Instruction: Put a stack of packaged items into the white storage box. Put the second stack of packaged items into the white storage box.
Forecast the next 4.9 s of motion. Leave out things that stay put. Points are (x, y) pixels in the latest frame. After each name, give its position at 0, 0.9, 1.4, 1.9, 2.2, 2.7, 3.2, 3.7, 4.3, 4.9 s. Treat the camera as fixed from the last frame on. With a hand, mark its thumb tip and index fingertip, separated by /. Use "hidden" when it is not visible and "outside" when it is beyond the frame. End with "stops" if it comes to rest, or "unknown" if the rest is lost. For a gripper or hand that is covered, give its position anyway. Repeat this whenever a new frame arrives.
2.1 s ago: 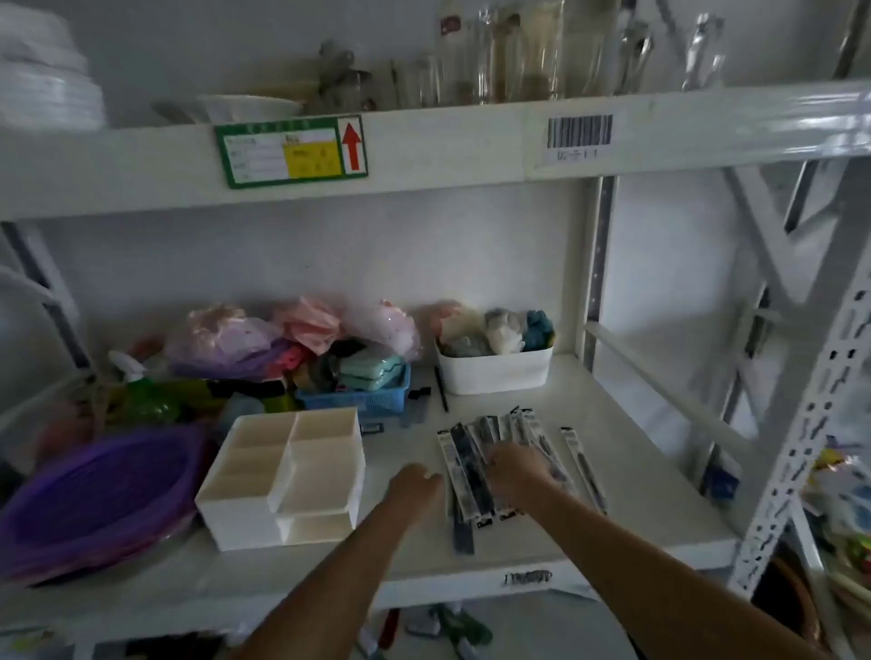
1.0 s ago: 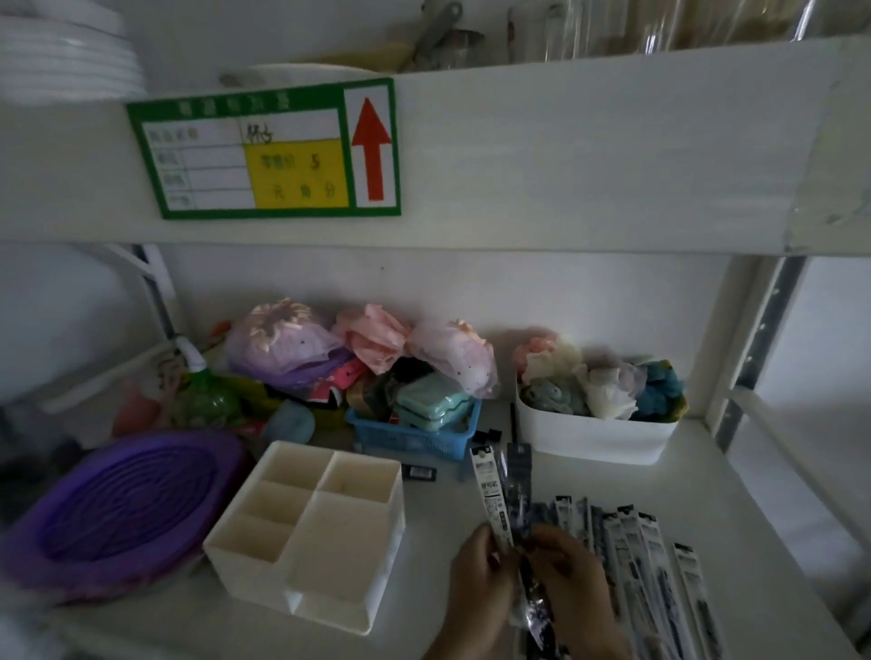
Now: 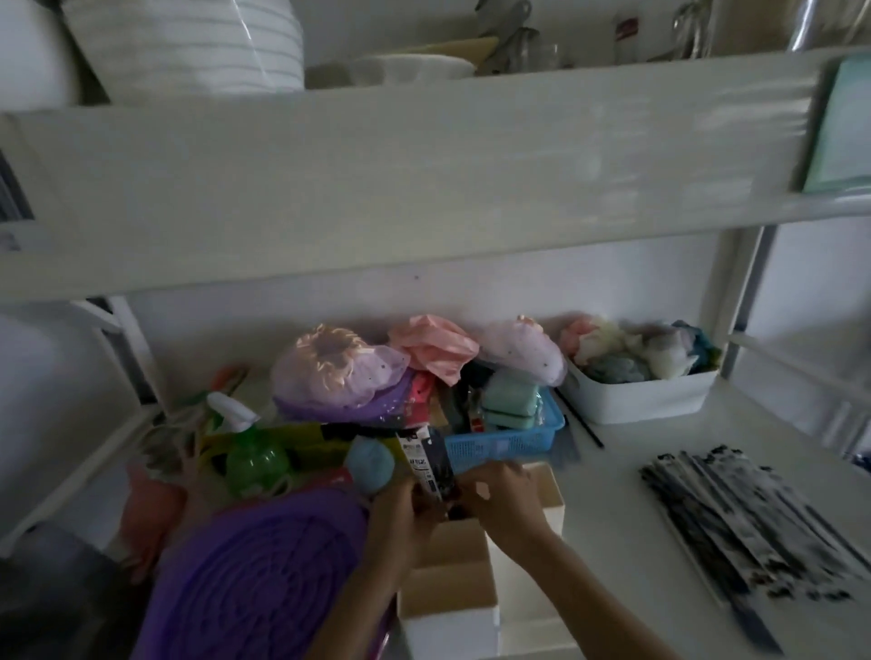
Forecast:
first stack of slim black-and-white packets: (430, 469) (398, 499) stops
second stack of slim black-and-white packets: (697, 524) (697, 524) (705, 520) (640, 487) (611, 456) (496, 402) (438, 436) (433, 477) (433, 497) (444, 522)
left hand: (442, 503)/(446, 488) (714, 516)/(671, 500) (765, 563)/(737, 560) (686, 543)/(655, 516) (634, 530)/(609, 491) (484, 502)/(484, 459) (466, 460)/(395, 384) (448, 438)/(430, 404) (459, 499)/(434, 455) (459, 491)/(453, 480)
right hand: (459, 489)/(448, 492) (732, 488)/(712, 476) (792, 546)/(771, 557) (711, 477)/(698, 460) (607, 472)/(608, 465) (454, 451)/(464, 434) (413, 493)/(410, 460) (409, 530)/(431, 482) (434, 532)/(443, 443) (438, 517)/(422, 496)

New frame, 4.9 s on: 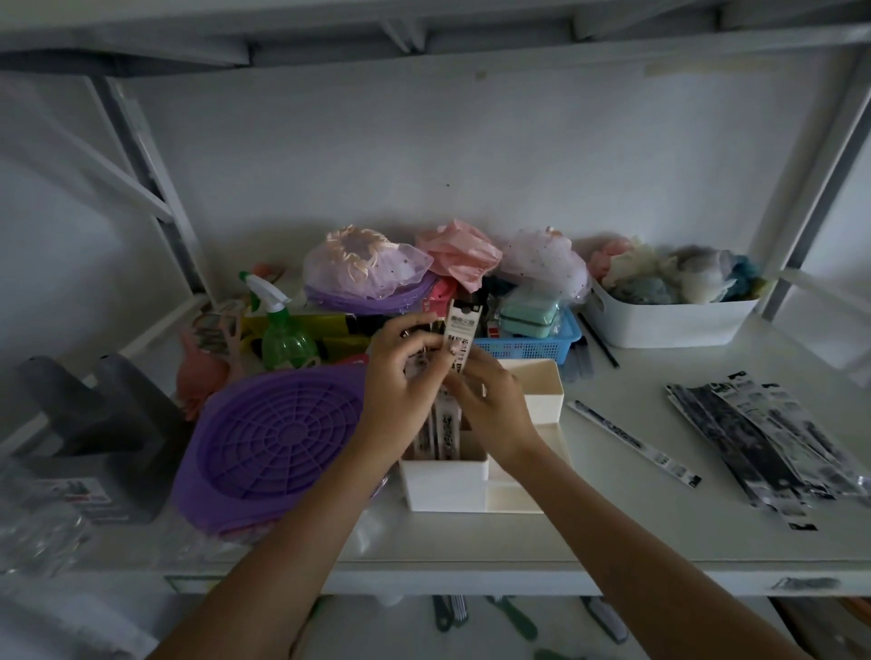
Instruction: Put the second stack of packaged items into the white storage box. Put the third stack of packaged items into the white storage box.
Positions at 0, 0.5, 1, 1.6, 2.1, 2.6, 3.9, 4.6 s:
second stack of slim black-and-white packets: (446, 388) (441, 403) (390, 423) (390, 423) (390, 423) (390, 423) hidden hidden
third stack of slim black-and-white packets: (728, 446) (728, 446) (728, 446) (728, 446) (738, 443) (702, 422) (457, 350) (424, 370)
left hand: (458, 344)/(456, 344) (451, 386)/(451, 387) (517, 357)/(513, 327) (698, 432)/(662, 416) (769, 424)/(722, 418) (741, 427)/(723, 408) (431, 347)/(447, 326) (508, 369)/(487, 339)
right hand: (438, 370)/(427, 359) (463, 386)/(445, 331) (531, 361)/(506, 331) (786, 377)/(751, 363) (763, 420)/(786, 436) (727, 364)/(713, 381) (441, 342)/(447, 345) (464, 421)/(481, 353)

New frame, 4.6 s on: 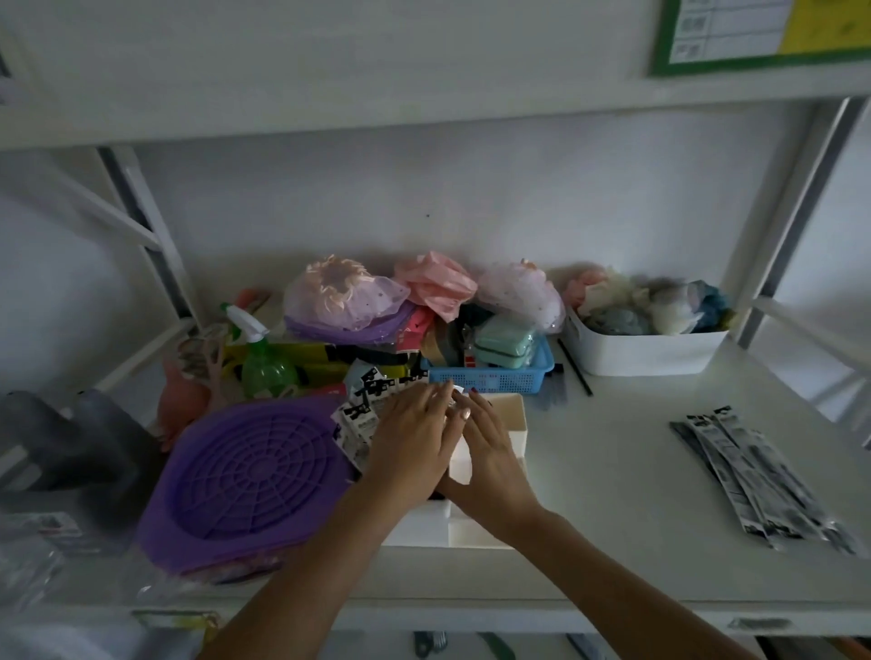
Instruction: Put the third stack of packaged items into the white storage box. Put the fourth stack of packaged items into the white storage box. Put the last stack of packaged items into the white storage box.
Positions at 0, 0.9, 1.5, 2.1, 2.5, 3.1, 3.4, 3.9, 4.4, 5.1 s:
third stack of slim black-and-white packets: (388, 408) (402, 442) (402, 442) (402, 442) hidden hidden hidden hidden hidden hidden
fourth stack of slim black-and-white packets: (738, 476) (755, 475) (679, 466) (535, 331) (479, 303) (492, 358) (503, 385) (505, 398) (507, 413) (507, 413)
fifth stack of slim black-and-white packets: (783, 476) (783, 476) (783, 476) (783, 476) (783, 476) (783, 476) (783, 476) (783, 476) (769, 491) (756, 471)
left hand: (464, 412)/(451, 377) (764, 476)/(764, 492) (696, 479)/(665, 476) (533, 384)/(512, 350) (464, 345)/(465, 319) (474, 374)/(478, 375) (475, 312)/(488, 304) (591, 350)/(571, 313) (770, 495)/(675, 467) (762, 458)/(752, 460)
right hand: (422, 461)/(442, 393) (780, 475)/(772, 465) (769, 440)/(746, 437) (518, 369)/(513, 359) (460, 327)/(462, 303) (476, 379)/(485, 363) (484, 409)/(497, 380) (533, 453)/(522, 398) (792, 475)/(773, 457) (742, 443)/(735, 466)

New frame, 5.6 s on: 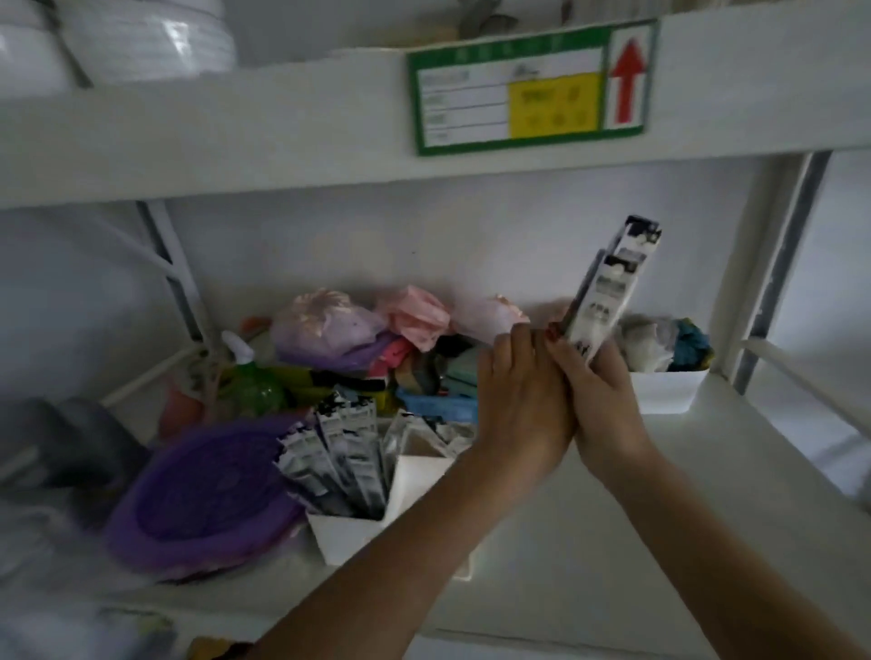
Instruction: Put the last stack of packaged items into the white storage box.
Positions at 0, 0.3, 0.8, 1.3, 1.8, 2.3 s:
fifth stack of slim black-and-white packets: (596, 313) (410, 294) (318, 386) (336, 403) (336, 449) (333, 475)
left hand: (563, 375)/(548, 355) (373, 365)/(374, 314) (308, 388)/(304, 340) (336, 415)/(340, 350) (332, 438)/(351, 407) (334, 443)/(347, 386)
right hand: (548, 337)/(547, 318) (383, 293)/(366, 292) (299, 399)/(287, 386) (319, 434)/(351, 348) (330, 458)/(355, 422) (322, 474)/(362, 431)

